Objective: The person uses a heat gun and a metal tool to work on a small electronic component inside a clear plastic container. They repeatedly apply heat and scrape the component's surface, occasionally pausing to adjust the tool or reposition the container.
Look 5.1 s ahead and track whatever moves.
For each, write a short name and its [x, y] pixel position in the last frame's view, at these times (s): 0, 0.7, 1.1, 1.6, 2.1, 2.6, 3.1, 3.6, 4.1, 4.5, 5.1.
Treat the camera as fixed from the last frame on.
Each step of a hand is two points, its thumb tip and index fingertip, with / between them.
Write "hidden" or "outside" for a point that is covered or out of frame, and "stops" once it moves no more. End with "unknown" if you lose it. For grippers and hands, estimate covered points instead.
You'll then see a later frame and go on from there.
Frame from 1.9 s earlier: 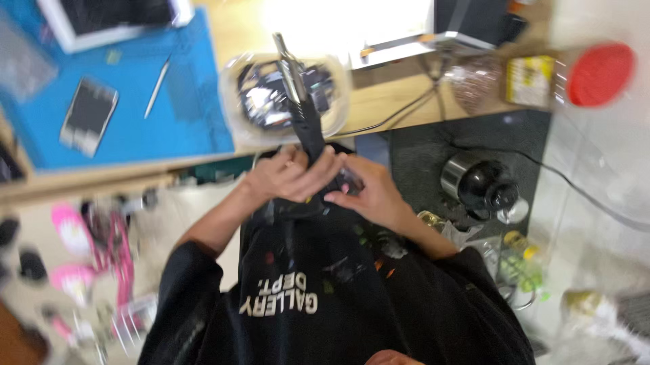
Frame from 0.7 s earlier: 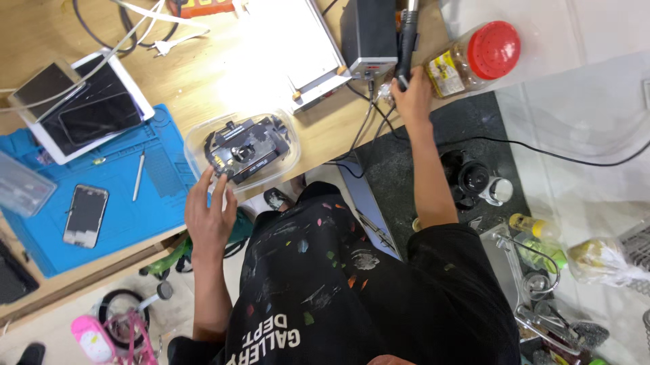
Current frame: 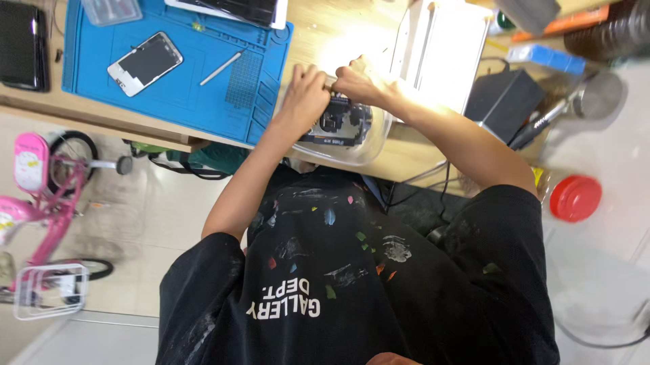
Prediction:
clear plastic container: [335, 122] [341, 128] [345, 130] [346, 129] [349, 129] [353, 131] [353, 129] [347, 130] [345, 131] [342, 131] [348, 132]
black repair fixture with component: [337, 122] [345, 134] [348, 134] [349, 134] [351, 134] [353, 135] [352, 135] [348, 137] [346, 137] [344, 138] [369, 119]
left hand: [323, 97]/[320, 97] [331, 143]/[342, 109] [330, 158]/[352, 113] [333, 158]/[353, 110] [334, 158]/[350, 109] [328, 159]/[352, 111] [327, 161]/[349, 112] [322, 160]/[354, 117] [318, 160]/[350, 121] [319, 161]/[351, 121] [290, 125]/[285, 126]
right hand: [351, 92]/[344, 89] [354, 107]/[352, 104] [356, 108]/[357, 94] [358, 111]/[354, 100] [361, 110]/[350, 108] [363, 112]/[354, 107] [360, 114]/[346, 113] [359, 108]/[352, 105] [343, 111]/[344, 107] [339, 106]/[335, 103] [400, 147]/[407, 147]

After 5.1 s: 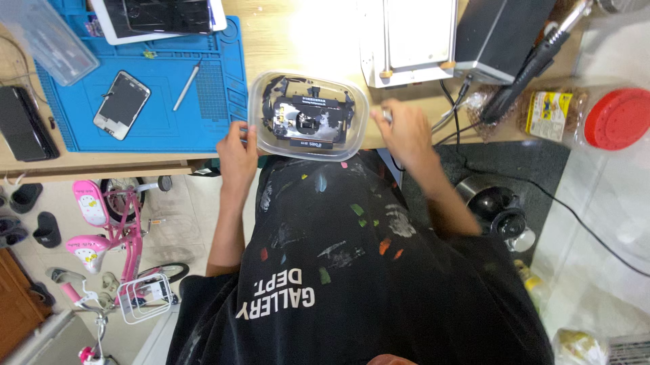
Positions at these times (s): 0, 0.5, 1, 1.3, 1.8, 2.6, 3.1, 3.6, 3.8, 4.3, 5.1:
black heat gun: [530, 71] [530, 71] [545, 50] [549, 37] [444, 96] [164, 111] [204, 98] [204, 97] [204, 95] [187, 94] [187, 98]
slim metal scraping tool: [386, 116] [371, 115] hidden hidden hidden [414, 88] [349, 98] [342, 85] [337, 74] [331, 70] [331, 73]
clear plastic container: [309, 116] [301, 109] [326, 75] stops
left hand: [254, 126]/[251, 129] [252, 130]/[247, 131] [331, 128]/[331, 120] [349, 128]/[351, 118] [353, 157]/[364, 155] [211, 162]/[177, 159] [236, 162]/[211, 146] [238, 165]/[219, 146] [241, 165]/[225, 146] stops
right hand: [372, 112]/[382, 109] [365, 111]/[370, 106] [491, 79]/[523, 78] [503, 64]/[512, 73] [423, 152]/[434, 137] [435, 63]/[407, 78] [361, 100]/[360, 90] [352, 82]/[349, 77] [347, 67]/[348, 63] [342, 58]/[343, 58] [345, 61]/[343, 62]

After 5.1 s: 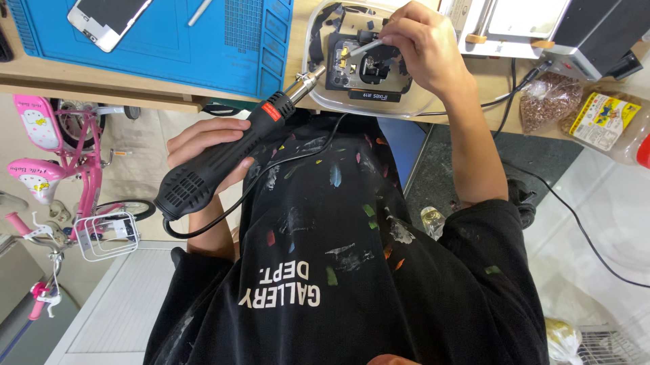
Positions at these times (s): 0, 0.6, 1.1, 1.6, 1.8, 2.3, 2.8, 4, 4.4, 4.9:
black heat gun: [235, 147] [235, 148] [234, 148] [234, 150] [234, 150] [264, 130] [272, 130] [269, 142] [265, 142] [264, 143]
slim metal scraping tool: [370, 47] [371, 51] [366, 40] [369, 40] [380, 54] [377, 71] [371, 87] [369, 65] [371, 73] [367, 74]
left hand: [255, 155]/[238, 130] [254, 154]/[237, 130] [254, 155]/[237, 131] [253, 156]/[236, 133] [254, 154]/[237, 131] [298, 133]/[279, 103] [301, 132]/[284, 105] [298, 144]/[283, 118] [293, 145]/[276, 118] [292, 145]/[273, 117]
right hand: [391, 36]/[388, 37] [390, 40]/[389, 40] [389, 25]/[386, 27] [386, 35]/[390, 30] [396, 47]/[399, 44] [392, 69]/[396, 67] [380, 92]/[385, 87] [386, 62]/[384, 57] [384, 70]/[386, 64] [382, 70]/[382, 64]

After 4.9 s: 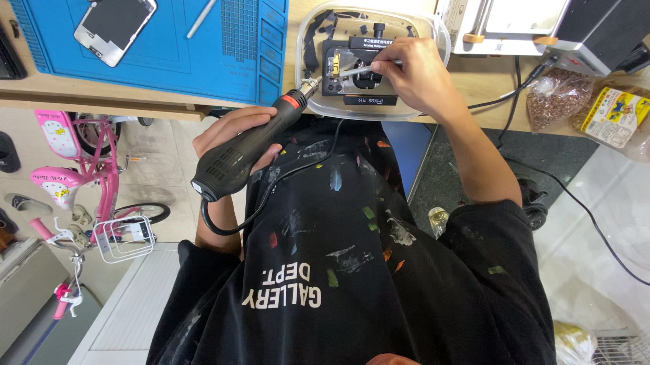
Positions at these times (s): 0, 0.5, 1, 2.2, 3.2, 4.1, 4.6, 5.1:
slim metal scraping tool: [360, 71] [357, 73] [356, 75] [364, 76] [361, 88] [359, 85] [359, 83] [367, 80]
right hand: [374, 66]/[374, 61] [373, 66]/[374, 64] [370, 71]/[370, 67] [379, 74]/[379, 72] [374, 90]/[373, 89] [372, 89]/[372, 87] [374, 88]/[372, 85] [382, 85]/[380, 82]

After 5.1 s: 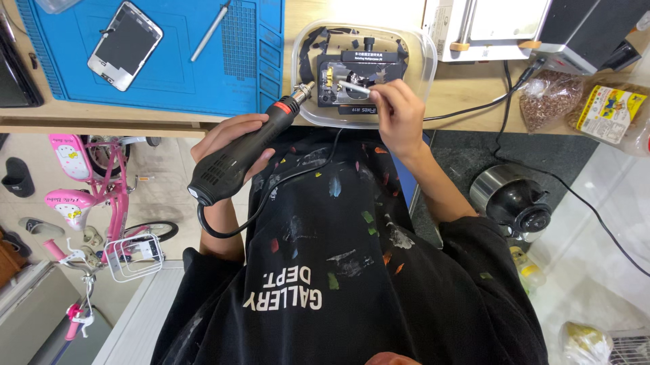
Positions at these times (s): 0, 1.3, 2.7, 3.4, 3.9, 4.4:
right hand: [374, 92]/[371, 89] [369, 105]/[370, 102] [367, 101]/[366, 99] [365, 102]/[364, 100] [368, 97]/[367, 93] [365, 102]/[365, 99]

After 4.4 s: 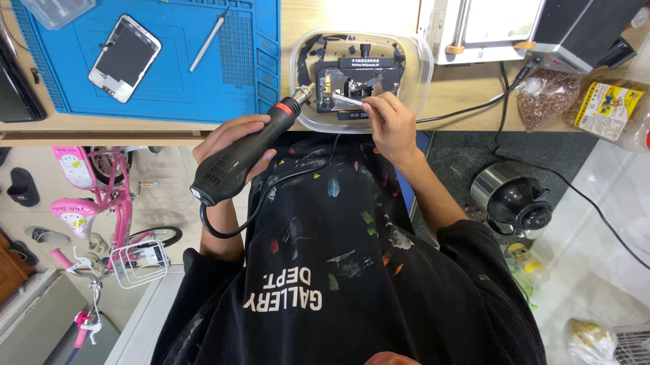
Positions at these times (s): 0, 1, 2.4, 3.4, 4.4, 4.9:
slim metal scraping tool: [351, 100] [350, 108] [346, 114] stops
right hand: [365, 103]/[365, 101] [362, 117]/[363, 112] [356, 125]/[359, 121] stops

